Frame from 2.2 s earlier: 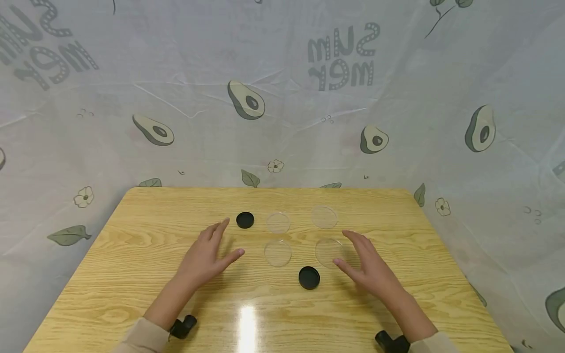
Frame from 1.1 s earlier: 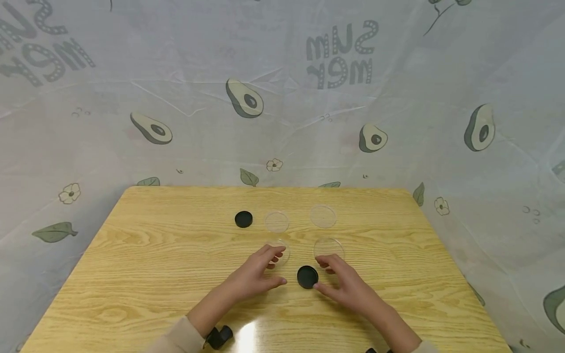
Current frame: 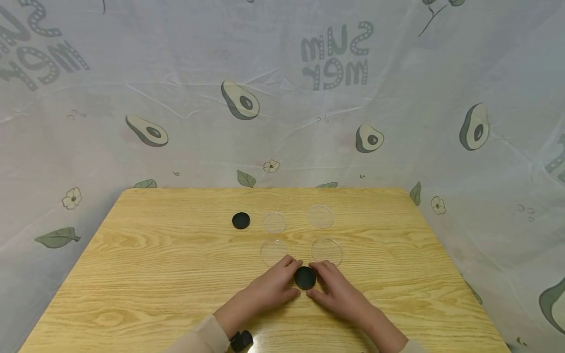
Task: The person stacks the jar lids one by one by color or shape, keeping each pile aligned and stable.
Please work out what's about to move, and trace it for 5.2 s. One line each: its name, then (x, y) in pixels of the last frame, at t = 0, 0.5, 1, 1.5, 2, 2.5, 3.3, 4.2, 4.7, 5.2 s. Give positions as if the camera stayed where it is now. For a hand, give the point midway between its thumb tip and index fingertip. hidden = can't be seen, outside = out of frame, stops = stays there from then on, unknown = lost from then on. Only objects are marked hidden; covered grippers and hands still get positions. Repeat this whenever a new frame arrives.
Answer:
larger black jar lid: (305, 277) (306, 278) (306, 278) (306, 279) (294, 274) (269, 267) (244, 263) (237, 266) stops
left hand: (307, 276) (307, 277) (308, 279) (308, 280) (296, 276) (274, 268) (248, 265) (240, 268) stops
right hand: (312, 278) (311, 278) (311, 278) (310, 278) (299, 275) (276, 267) (251, 264) (243, 267) stops

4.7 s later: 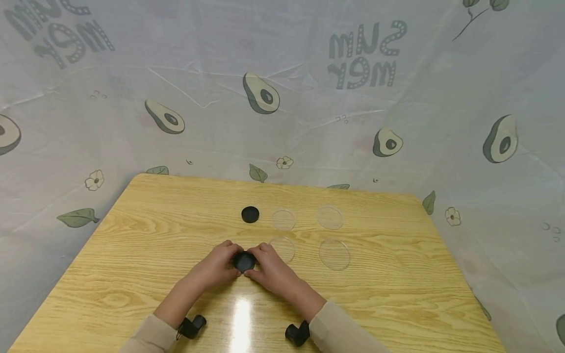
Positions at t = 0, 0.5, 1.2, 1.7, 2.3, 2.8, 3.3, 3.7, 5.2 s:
left hand: (247, 264) (247, 263) (246, 248) (248, 228) (249, 218) (254, 213) (255, 214) stops

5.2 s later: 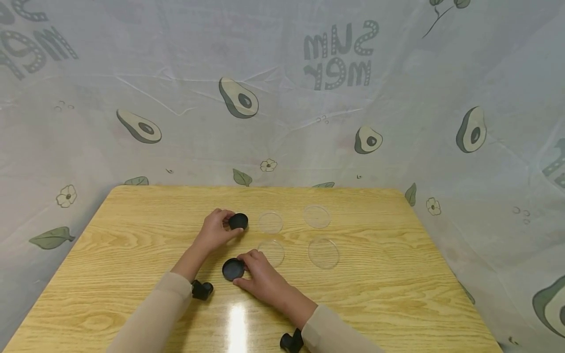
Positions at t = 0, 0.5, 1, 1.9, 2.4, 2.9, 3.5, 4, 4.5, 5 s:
smaller black jar lid: (238, 222) (233, 230) (229, 238) (228, 262) (230, 266) stops
left hand: (243, 222) (238, 230) (236, 239) (232, 263) (235, 268) stops

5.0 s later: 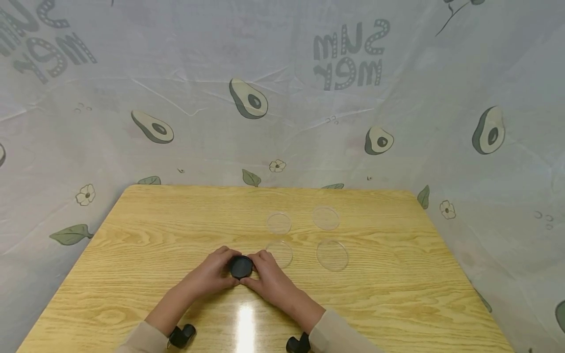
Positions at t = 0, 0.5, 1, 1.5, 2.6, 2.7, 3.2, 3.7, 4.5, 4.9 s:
right hand: (247, 270) (247, 270) (247, 270) (248, 268) (272, 250) (276, 249) (282, 251) stops

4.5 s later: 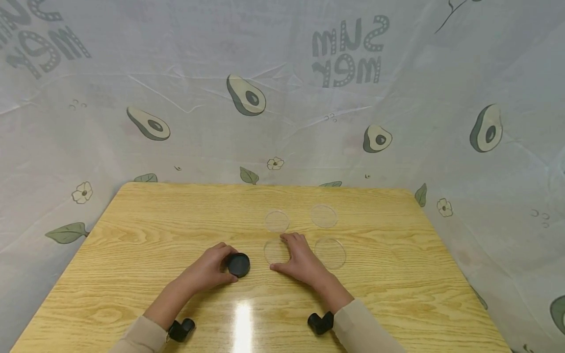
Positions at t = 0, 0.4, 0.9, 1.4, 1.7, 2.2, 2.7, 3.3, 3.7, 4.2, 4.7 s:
larger clear jar lid: (277, 252) (278, 255) (281, 260) (283, 263) stops
right hand: (281, 250) (282, 253) (284, 259) (286, 262) (286, 263) (285, 264) (286, 263) (286, 261) (291, 246) (291, 227) (289, 222)

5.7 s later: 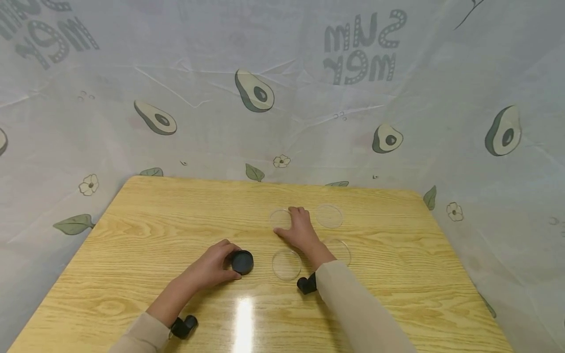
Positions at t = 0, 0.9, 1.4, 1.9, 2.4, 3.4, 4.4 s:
smaller clear jar lid: (281, 220) (290, 226) (290, 239) (288, 256) (288, 260) stops
right hand: (287, 219) (295, 225) (295, 237) (294, 253) (293, 259) stops

